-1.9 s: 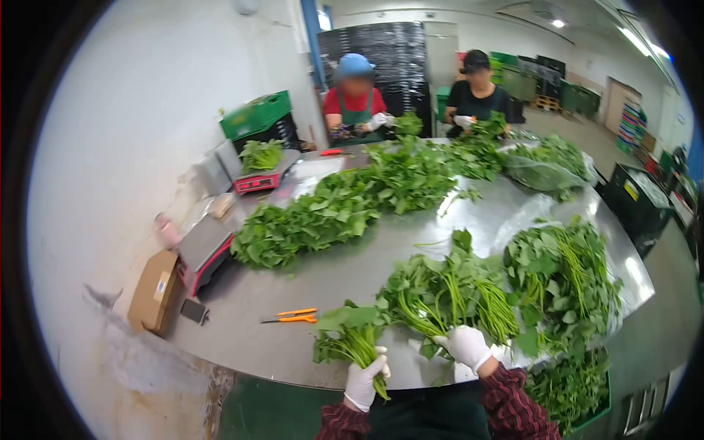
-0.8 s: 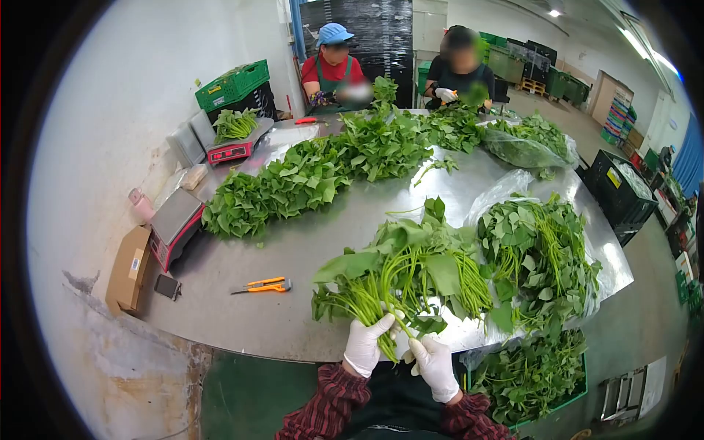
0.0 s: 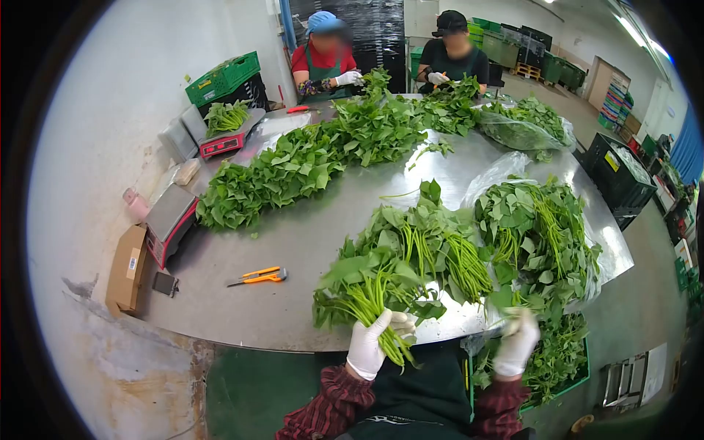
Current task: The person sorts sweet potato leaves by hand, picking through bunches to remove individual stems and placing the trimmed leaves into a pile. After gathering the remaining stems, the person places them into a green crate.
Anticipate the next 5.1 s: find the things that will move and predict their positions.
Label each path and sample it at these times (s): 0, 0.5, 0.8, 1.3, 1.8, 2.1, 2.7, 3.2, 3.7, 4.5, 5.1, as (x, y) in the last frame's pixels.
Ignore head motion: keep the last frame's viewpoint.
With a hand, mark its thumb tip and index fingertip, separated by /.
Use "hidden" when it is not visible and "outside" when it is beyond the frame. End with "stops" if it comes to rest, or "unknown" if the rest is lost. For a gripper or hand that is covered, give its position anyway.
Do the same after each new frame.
bunch of sweet potato leaves: (363, 299) (302, 287) (300, 307) (324, 288) (352, 293) (361, 290) (310, 296) (308, 298) (356, 278) (360, 278) (354, 288)
leafy sweet potato stem: hidden (406, 249) (405, 250) (368, 248) (372, 281) (398, 279) hidden hidden hidden hidden hidden
leafy sweet potato stem: hidden hidden hidden hidden hidden hidden (419, 246) (404, 232) (386, 266) hidden hidden
left hand: (388, 313)/(398, 313) (339, 300)/(339, 285) (331, 309)/(332, 310) (369, 303)/(365, 298) (376, 315)/(381, 310) (383, 315)/(387, 310) (339, 306)/(342, 299) (338, 309)/(339, 303) (395, 302)/(388, 297) (393, 310)/(388, 302) (382, 315)/(384, 310)
right hand: (526, 311)/(515, 315) (482, 321)/(477, 323) (400, 277)/(411, 282) (393, 301)/(401, 301) (390, 332)/(396, 336) (413, 334)/(414, 337) (448, 315)/(452, 314) (418, 260)/(423, 267) (399, 316)/(407, 323) (511, 332)/(507, 342) (500, 311)/(489, 318)

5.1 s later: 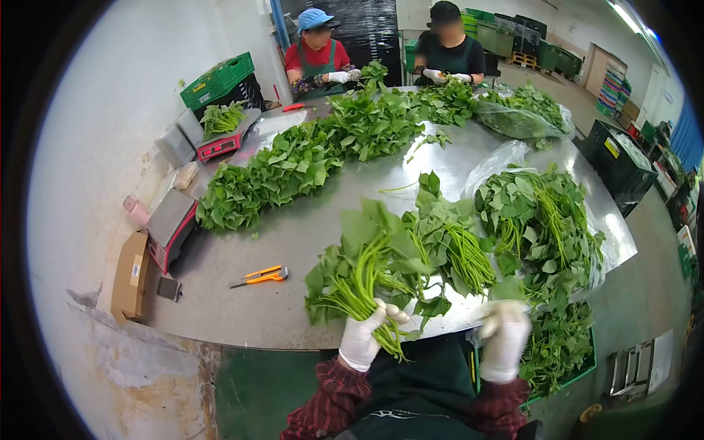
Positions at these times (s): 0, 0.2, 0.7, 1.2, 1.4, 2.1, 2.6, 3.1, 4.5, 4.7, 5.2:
bunch of sweet potato leaves: (354, 284) (350, 280) (371, 281) (384, 286) (386, 287) (336, 286) (320, 293) (346, 279) (380, 284) (331, 285) (302, 296)
leafy sweet potato stem: hidden hidden hidden hidden hidden (414, 249) (402, 215) (383, 267) (451, 282) (554, 302) hidden
left hand: (383, 310)/(385, 306) (369, 306)/(374, 303) (388, 319)/(394, 315) (404, 332)/(408, 329) (411, 333)/(416, 330) (354, 311)/(356, 314) (355, 302)/(353, 301) (389, 299)/(387, 291) (412, 317)/(414, 309) (369, 303)/(367, 299) (339, 303)/(338, 303)
right hand: (503, 303)/(492, 310) (567, 318)/(570, 318) (454, 311)/(453, 301) (427, 284)/(429, 275) (441, 286)/(445, 290) (449, 292)/(453, 294) (418, 269)/(426, 271) (396, 319)/(411, 319) (441, 294)/(433, 297) (543, 304)/(540, 306) (442, 291)/(449, 284)

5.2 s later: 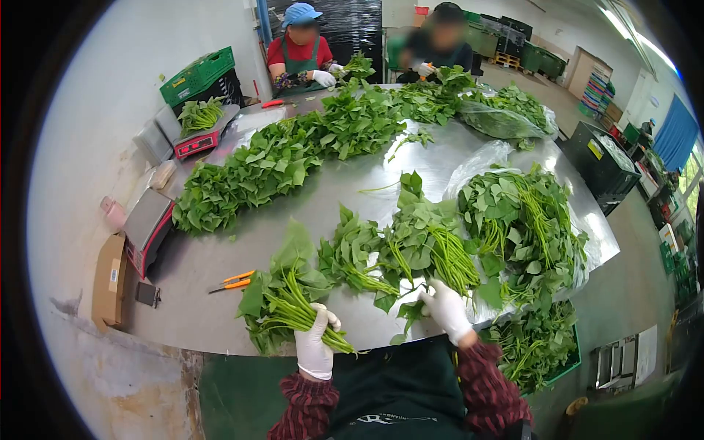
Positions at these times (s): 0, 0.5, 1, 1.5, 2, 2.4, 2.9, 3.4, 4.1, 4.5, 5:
bunch of sweet potato leaves: (284, 305) (294, 302) (267, 307) (268, 307) (277, 308) (283, 310) (295, 306) (303, 307) (310, 304) (346, 276) (365, 259)
leafy sweet potato stem: (398, 255) (409, 240) hidden hidden hidden hidden hidden hidden hidden hidden hidden
leafy sweet potato stem: (354, 255) (354, 255) (354, 255) (354, 255) (386, 241) (372, 252) (415, 246) (424, 242) (433, 246) (426, 261) (490, 259)
left hand: (322, 311)/(321, 310) (340, 314)/(336, 314) (313, 311)/(311, 312) (312, 312)/(310, 314) (317, 315)/(315, 317) (328, 316)/(324, 316) (338, 317)/(336, 318) (345, 319)/(342, 319) (354, 318)/(350, 316) (394, 296)/(394, 291) (394, 274)/(394, 274)
right hand: (426, 294)/(433, 287) (421, 277)/(409, 284) (540, 301)/(537, 298) (388, 293)/(390, 290) (419, 257)/(409, 273) (415, 277)/(403, 285) (452, 275)/(440, 277) (456, 276)/(444, 276) (461, 282)/(454, 283) (445, 290)/(431, 296) (494, 298)/(481, 299)

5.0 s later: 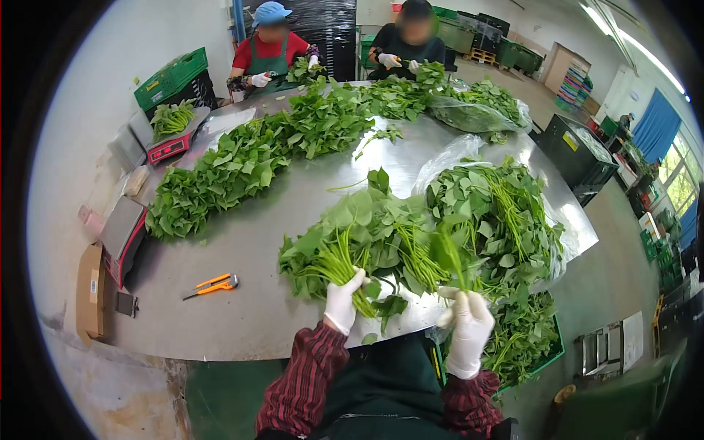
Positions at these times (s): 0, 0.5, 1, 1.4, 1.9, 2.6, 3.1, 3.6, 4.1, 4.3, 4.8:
bunch of sweet potato leaves: (330, 258) (326, 287) (319, 287) (296, 293) (250, 296) (251, 301) (286, 285) (296, 282) (305, 292) (306, 291) (299, 291)
leafy sweet potato stem: (453, 255) (355, 275) hidden hidden hidden hidden hidden hidden hidden hidden hidden
leafy sweet potato stem: hidden hidden hidden (363, 255) (361, 253) (375, 195) (326, 271) (327, 287) hidden hidden hidden
left hand: (360, 274)/(361, 273) (374, 314)/(371, 307) (353, 312)/(352, 300) (324, 319)/(332, 310) (263, 316)/(270, 296) (290, 308)/(283, 304) (332, 302)/(319, 296) (331, 307)/(323, 299) (354, 322)/(343, 309) (355, 322)/(343, 312) (343, 318)/(333, 307)
right hand: (462, 294)/(448, 296) (394, 327)/(389, 319) (457, 309)/(453, 304) (355, 331)/(360, 334) (354, 284)/(366, 290) (397, 259)/(390, 266) (356, 317)/(358, 312) (346, 343)/(351, 339) (354, 336)/(364, 338) (366, 333)/(375, 339) (461, 303)/(460, 297)

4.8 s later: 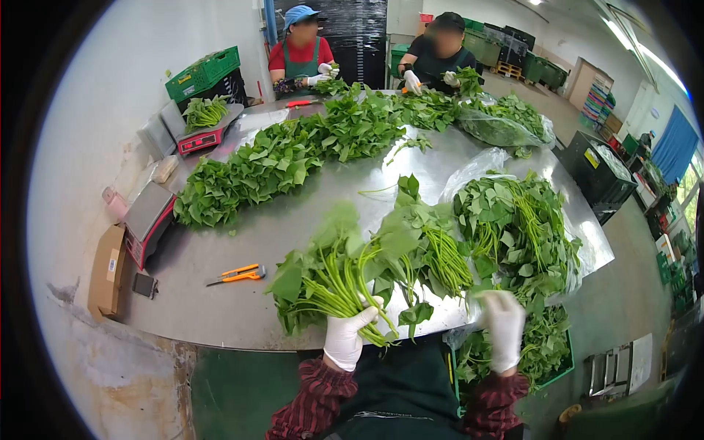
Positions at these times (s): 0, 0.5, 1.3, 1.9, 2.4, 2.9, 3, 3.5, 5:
bunch of sweet potato leaves: (332, 282) (334, 285) (362, 286) (376, 293) (389, 296) (327, 280) (307, 278) (268, 282) (351, 245)
leafy sweet potato stem: hidden hidden hidden hidden hidden (408, 259) (408, 259) (401, 250) (390, 234)
left hand: (372, 310)/(363, 298) (366, 313)/(367, 297) (390, 324)/(386, 307) (395, 333)/(396, 321) (406, 334)/(408, 326) (343, 304)/(348, 289) (331, 302)/(335, 284) (303, 302)/(297, 293) (391, 272)/(382, 259)
right hand: (483, 303)/(482, 297) (380, 331)/(388, 333) (403, 308)/(398, 313) (424, 297)/(421, 301) (439, 310)/(440, 304) (535, 299)/(528, 298) (497, 300)/(494, 299) (409, 282)/(417, 284) (525, 276)/(528, 278)

